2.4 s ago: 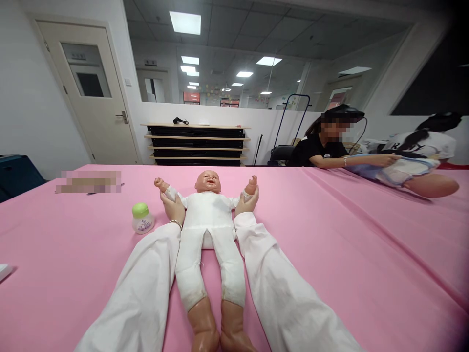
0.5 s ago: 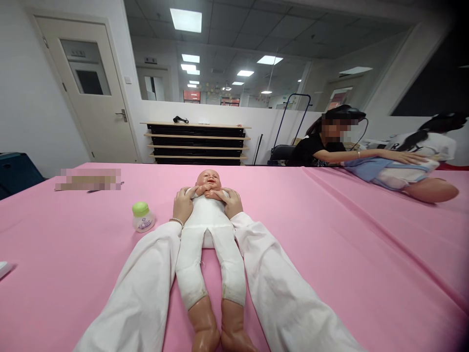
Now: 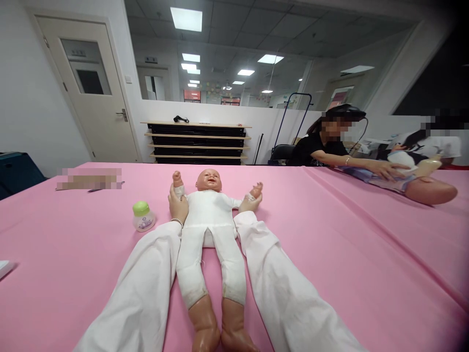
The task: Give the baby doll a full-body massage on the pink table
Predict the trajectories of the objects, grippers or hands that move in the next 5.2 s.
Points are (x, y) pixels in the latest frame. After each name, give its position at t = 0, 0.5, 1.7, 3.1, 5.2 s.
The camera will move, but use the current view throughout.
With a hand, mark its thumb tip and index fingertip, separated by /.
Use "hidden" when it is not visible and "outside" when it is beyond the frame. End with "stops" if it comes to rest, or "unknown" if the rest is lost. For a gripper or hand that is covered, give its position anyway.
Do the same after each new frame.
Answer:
left hand: (182, 196)/(172, 183) (177, 195)/(160, 189) (187, 199)/(198, 186) (175, 196)/(163, 185) (175, 195)/(159, 187)

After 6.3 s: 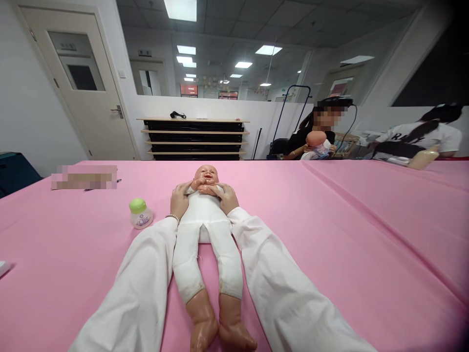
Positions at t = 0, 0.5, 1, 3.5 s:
left hand: (184, 195)/(192, 182) (177, 192)/(166, 181) (173, 191)/(156, 185) (176, 190)/(161, 179)

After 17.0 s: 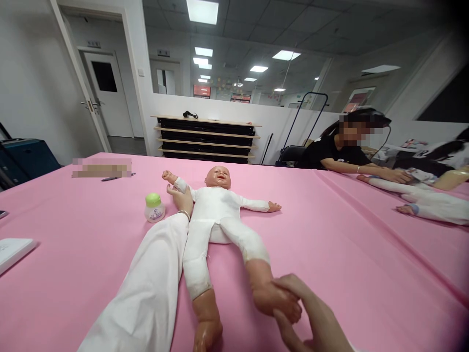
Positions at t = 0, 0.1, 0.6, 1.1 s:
left hand: (187, 186)/(169, 183) (190, 186)/(174, 179) (198, 195)/(206, 181) (190, 188)/(177, 178)

